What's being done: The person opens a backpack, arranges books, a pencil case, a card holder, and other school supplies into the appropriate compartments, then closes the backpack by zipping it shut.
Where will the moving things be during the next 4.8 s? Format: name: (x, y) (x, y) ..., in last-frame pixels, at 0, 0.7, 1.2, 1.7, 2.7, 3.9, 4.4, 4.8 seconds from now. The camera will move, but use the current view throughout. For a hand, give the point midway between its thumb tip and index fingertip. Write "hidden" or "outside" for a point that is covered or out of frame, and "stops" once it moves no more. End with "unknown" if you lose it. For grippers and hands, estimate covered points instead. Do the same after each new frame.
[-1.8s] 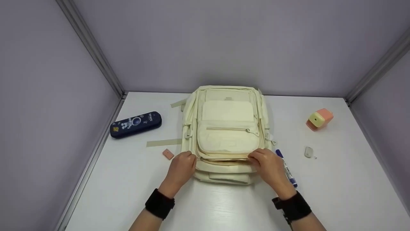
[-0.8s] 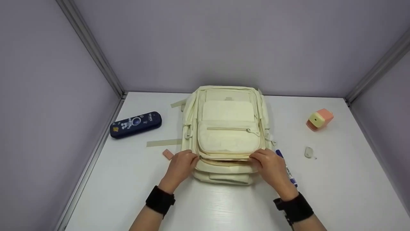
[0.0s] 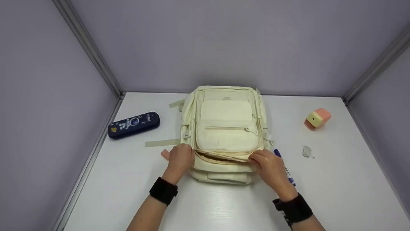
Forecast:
left hand: (192, 152) (196, 150) (193, 150) (188, 140) (188, 119) (214, 139) (211, 133) (208, 125)
right hand: (249, 158) (237, 158) (224, 156) (226, 155) (226, 155) (232, 141) (234, 137) (246, 131)

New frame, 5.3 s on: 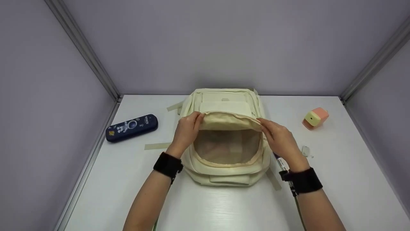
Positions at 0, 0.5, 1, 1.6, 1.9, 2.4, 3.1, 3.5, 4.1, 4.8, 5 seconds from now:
pink and yellow pencil sharpener: (316, 118) (316, 118) (316, 118) (317, 113) (316, 112) (316, 111) (314, 111) (305, 114) (291, 126) (291, 130) (290, 131)
left hand: (204, 116) (201, 111) stops
right hand: (259, 123) (273, 114) (297, 110) (304, 111) (306, 112) (307, 113) (305, 118) (299, 121) (286, 132) (289, 125) (290, 126)

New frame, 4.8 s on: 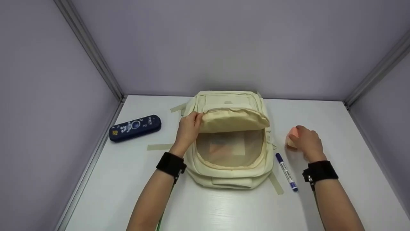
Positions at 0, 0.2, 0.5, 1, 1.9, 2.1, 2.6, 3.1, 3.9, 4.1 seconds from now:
pink and yellow pencil sharpener: (294, 137) (293, 138) (293, 131) (273, 135) (247, 130) (244, 128) (240, 126) (242, 128) stops
left hand: (203, 115) (203, 113) (204, 107) (202, 98) stops
right hand: (292, 130) (293, 131) (296, 125) (282, 130) (253, 131) (248, 133) (247, 132) (250, 134) (265, 112) unknown

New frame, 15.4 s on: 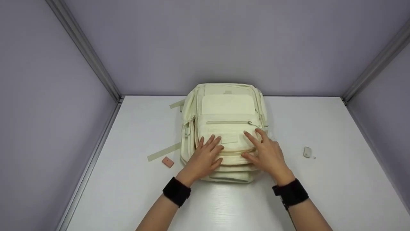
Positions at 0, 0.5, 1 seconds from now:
left hand: (223, 151) (200, 129) unknown

